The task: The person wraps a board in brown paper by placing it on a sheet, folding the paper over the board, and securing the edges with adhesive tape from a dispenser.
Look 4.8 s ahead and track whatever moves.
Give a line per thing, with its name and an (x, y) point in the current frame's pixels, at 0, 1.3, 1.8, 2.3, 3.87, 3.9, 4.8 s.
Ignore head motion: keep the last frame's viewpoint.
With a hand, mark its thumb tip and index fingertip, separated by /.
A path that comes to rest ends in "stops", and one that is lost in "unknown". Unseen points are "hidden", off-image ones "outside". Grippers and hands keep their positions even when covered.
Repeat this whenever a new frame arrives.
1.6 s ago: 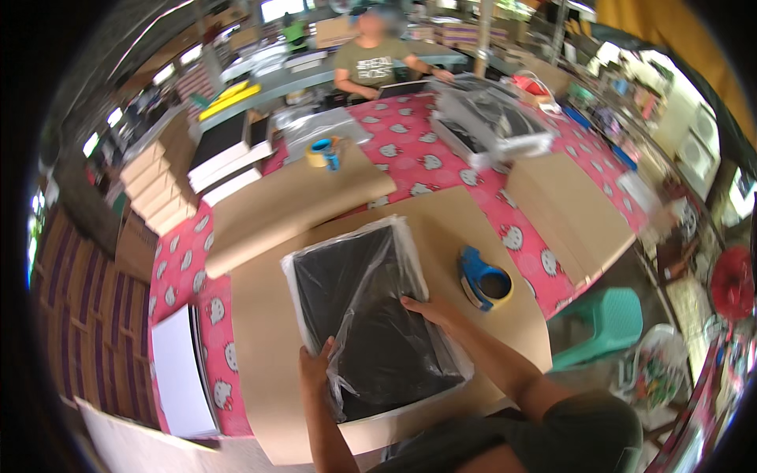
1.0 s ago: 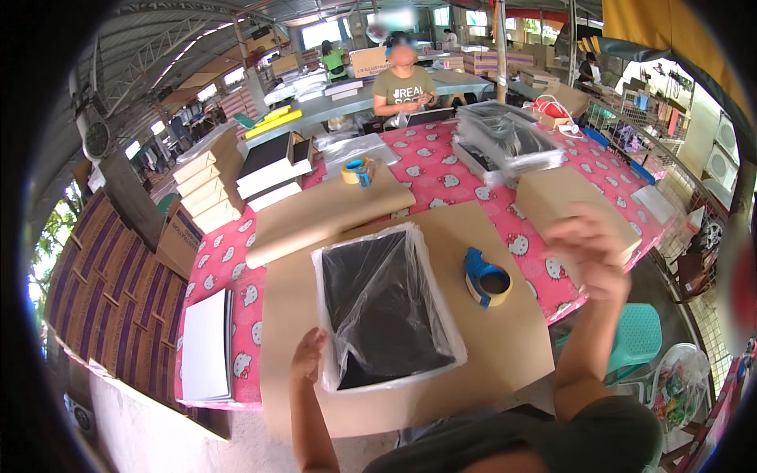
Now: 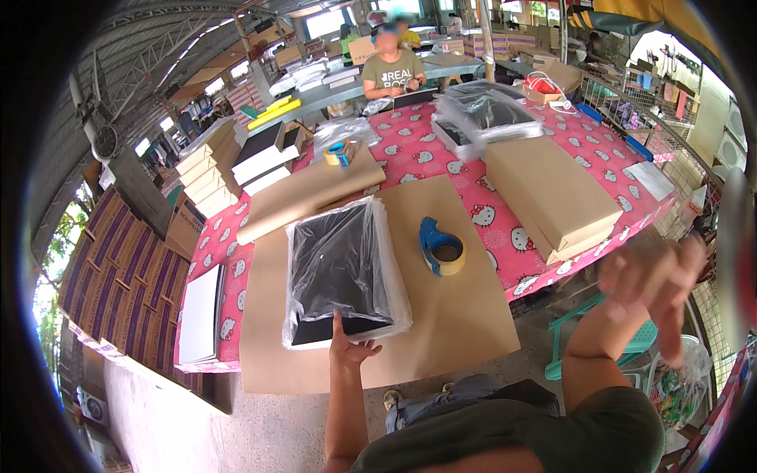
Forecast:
black board in clear plastic: (343, 272) (343, 272) (343, 272) (343, 272) (352, 283) (353, 283) (338, 293)
right hand: (665, 359)/(684, 249) outside (370, 399)/(364, 393) (412, 300)/(414, 314) (420, 292)/(433, 295) (420, 292)/(431, 296) (417, 327)/(413, 315)

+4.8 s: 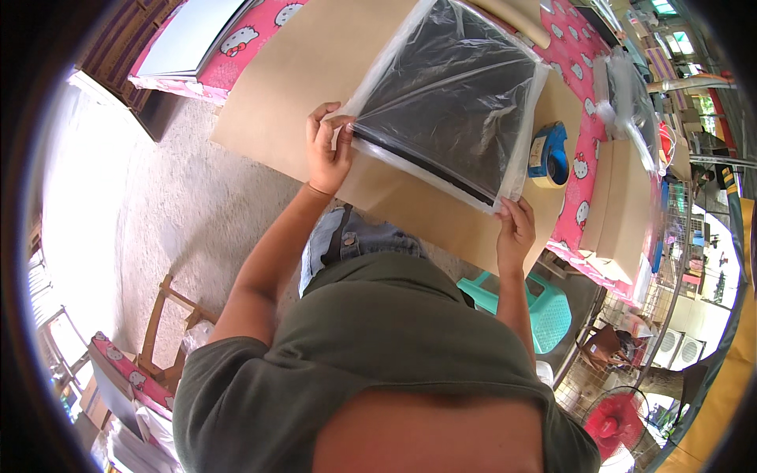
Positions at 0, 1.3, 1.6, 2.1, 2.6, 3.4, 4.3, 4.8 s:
black board in clear plastic: (452, 101) (451, 121) (454, 127) (458, 126) (458, 114) (485, 91) (477, 94) (483, 105)
blue tape dispenser with tape roll: (548, 156) (548, 156) (548, 156) (548, 156) (548, 156) (548, 156) (558, 157) (569, 176)
left hand: (348, 126)/(339, 104) (348, 138)/(350, 130) (354, 148)/(351, 135) (354, 140)/(341, 133) (348, 142)/(348, 131) (425, 191)/(455, 144) (431, 181)/(461, 145) (434, 184)/(448, 158)
right hand: (499, 209)/(506, 198) (491, 216)/(491, 208) (493, 218)/(501, 208) (488, 214)/(497, 206) (488, 206)/(496, 205) (486, 196)/(499, 175) (549, 160)/(579, 158) (532, 183)/(551, 179)

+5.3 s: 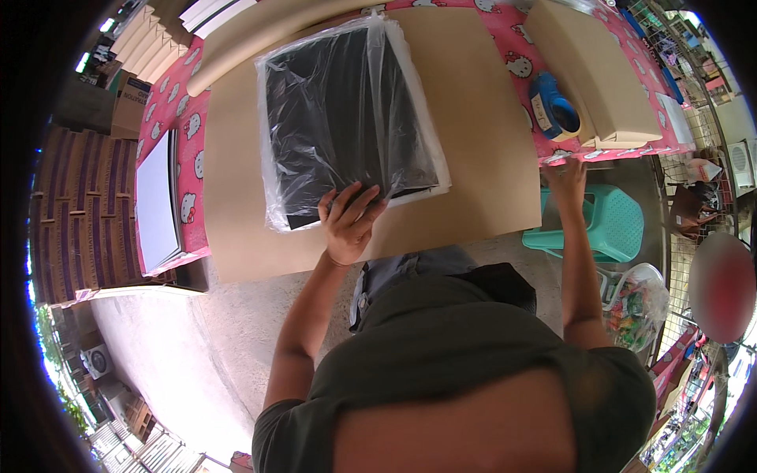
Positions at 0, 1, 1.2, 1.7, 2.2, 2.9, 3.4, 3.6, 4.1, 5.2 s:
black board in clear plastic: (345, 121) (334, 126) (333, 131) (333, 131) (333, 131) (306, 147) (274, 169) (259, 158) stops
brown wrapping paper sheet: (367, 136) (354, 135) (348, 135) (357, 133) (351, 136) (349, 135) (351, 132) (353, 129) (356, 127) (364, 125)
left hand: (369, 212)/(382, 202) (387, 215)/(394, 204) (371, 239)/(372, 224) (223, 254)/(218, 255) (196, 257)/(193, 268) (311, 217)/(294, 200) (313, 216)/(297, 201) (270, 227)/(250, 212) (221, 264)/(223, 264) (218, 268)/(218, 270)
right hand: (543, 166)/(565, 150) (480, 153)/(505, 164) (441, 165)/(465, 172) (459, 161)/(443, 135) (468, 160)/(456, 133) (478, 155)/(465, 137) (467, 150)/(455, 131) (475, 154)/(459, 139) (457, 161)/(455, 163) (544, 143)/(536, 137)

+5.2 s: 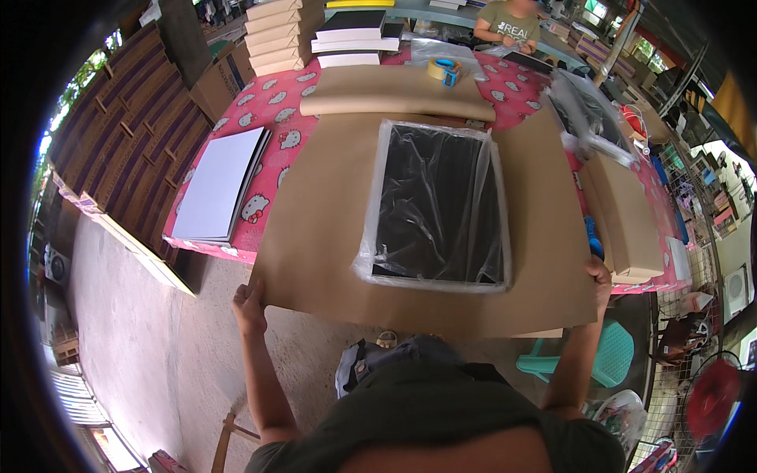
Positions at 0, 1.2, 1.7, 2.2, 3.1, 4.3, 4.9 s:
left hand: (258, 280)/(256, 282) (241, 221)/(269, 203) (288, 214)/(290, 201) (289, 188)/(292, 185) (446, 150)/(440, 141) (377, 174)/(383, 167) (374, 208)/(352, 206)
right hand: (583, 266)/(579, 261) (558, 275)/(539, 260) (565, 275)/(554, 243) (554, 270)/(545, 236) (528, 273)/(530, 276) (503, 187)/(489, 191) (458, 161)/(461, 150)

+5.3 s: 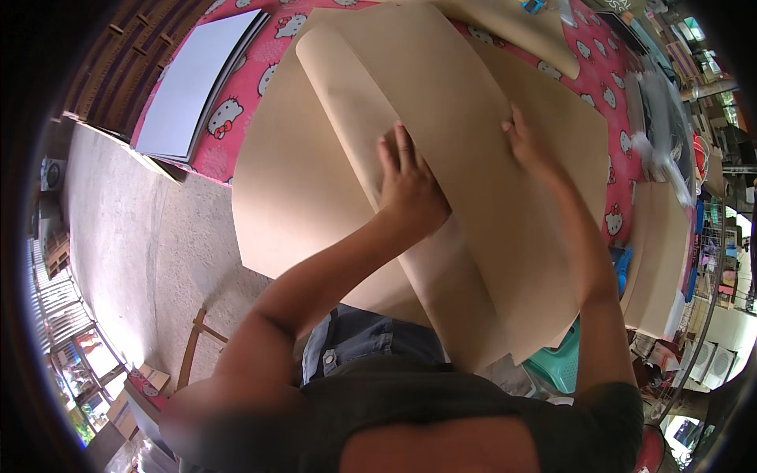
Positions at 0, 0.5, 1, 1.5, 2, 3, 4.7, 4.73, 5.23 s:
brown wrapping paper sheet: (461, 183) (446, 178) (436, 145) (435, 141) (432, 141) (413, 129) (423, 122) stops
left hand: (443, 187)/(438, 144) (458, 185)/(461, 143) (472, 191)/(481, 151) (384, 169)/(355, 155) (430, 178)/(401, 135) (452, 161)/(434, 114) (452, 195)/(447, 146) (453, 194)/(449, 145) (461, 186)/(467, 126)
right hand: (497, 121)/(510, 100) (452, 198)/(470, 161) (476, 202)/(481, 207) (477, 182)/(489, 183) (473, 186)/(486, 188) (402, 228)/(399, 217) (437, 184)/(454, 187) (435, 185)/(452, 188) (449, 182)/(459, 183)

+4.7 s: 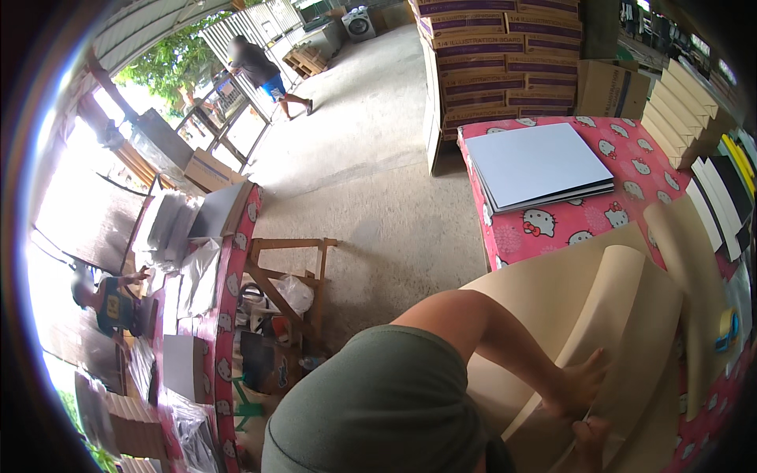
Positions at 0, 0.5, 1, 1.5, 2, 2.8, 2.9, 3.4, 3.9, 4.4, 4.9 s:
brown wrapping paper sheet: (609, 372) (611, 370) (605, 381) (579, 407) (566, 414) (570, 410) (565, 415) (577, 400) (582, 403) (575, 430) (575, 414)
blue tape dispenser with tape roll: hidden hidden hidden outside outside (611, 374) (600, 382) outside outside outside outside
left hand: (575, 423)/(603, 397) (582, 424)/(622, 399) (575, 423)/(602, 404) (624, 336)/(620, 313) (621, 325)/(617, 307) (619, 320)/(618, 305) (624, 327)/(620, 312) (620, 324)/(620, 305) (625, 329)/(631, 277) (549, 450)/(583, 433) (513, 447)/(525, 429)
right hand: (575, 409)/(575, 419) (576, 414)/(577, 419) (576, 427)/(570, 438) (568, 411)/(567, 430) outside (603, 380)/(632, 362) (596, 381)/(622, 364) outside outside outside (620, 444)/(618, 435)

